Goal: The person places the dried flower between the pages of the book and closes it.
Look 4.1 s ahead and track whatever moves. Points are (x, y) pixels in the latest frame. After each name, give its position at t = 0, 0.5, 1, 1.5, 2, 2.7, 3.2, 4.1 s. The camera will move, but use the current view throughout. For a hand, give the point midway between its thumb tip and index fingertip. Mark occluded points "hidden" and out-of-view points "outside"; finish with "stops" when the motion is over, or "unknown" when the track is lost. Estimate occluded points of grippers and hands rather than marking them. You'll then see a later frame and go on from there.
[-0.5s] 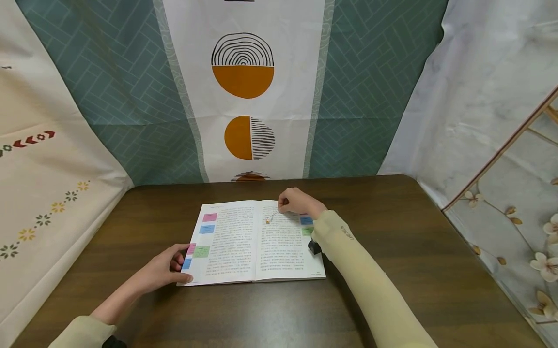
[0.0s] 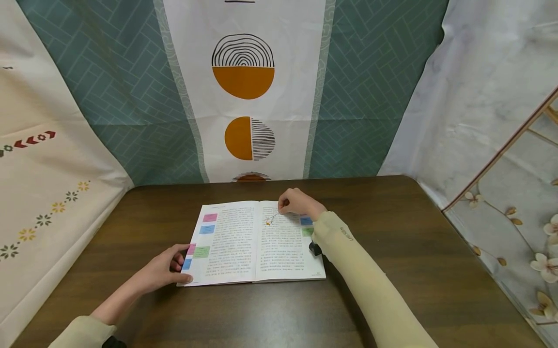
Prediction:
right hand: (277, 212) (277, 212) (277, 212) (277, 213) (278, 215) (310, 226) (320, 256) (318, 259)

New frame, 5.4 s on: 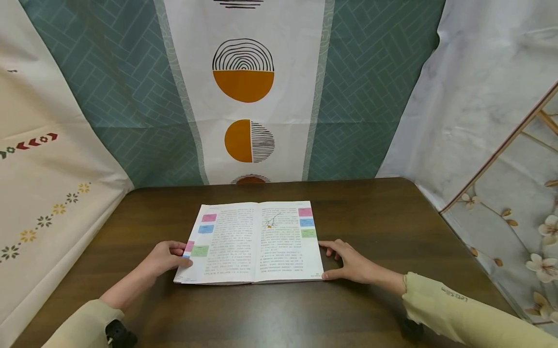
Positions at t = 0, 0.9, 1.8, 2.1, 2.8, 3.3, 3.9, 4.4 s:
illustrated paperback book: (255, 242) (257, 239) (278, 240) (283, 240) (287, 241) stops
left hand: (186, 256) (204, 220) (252, 197) (274, 199) (309, 220) (313, 229) stops

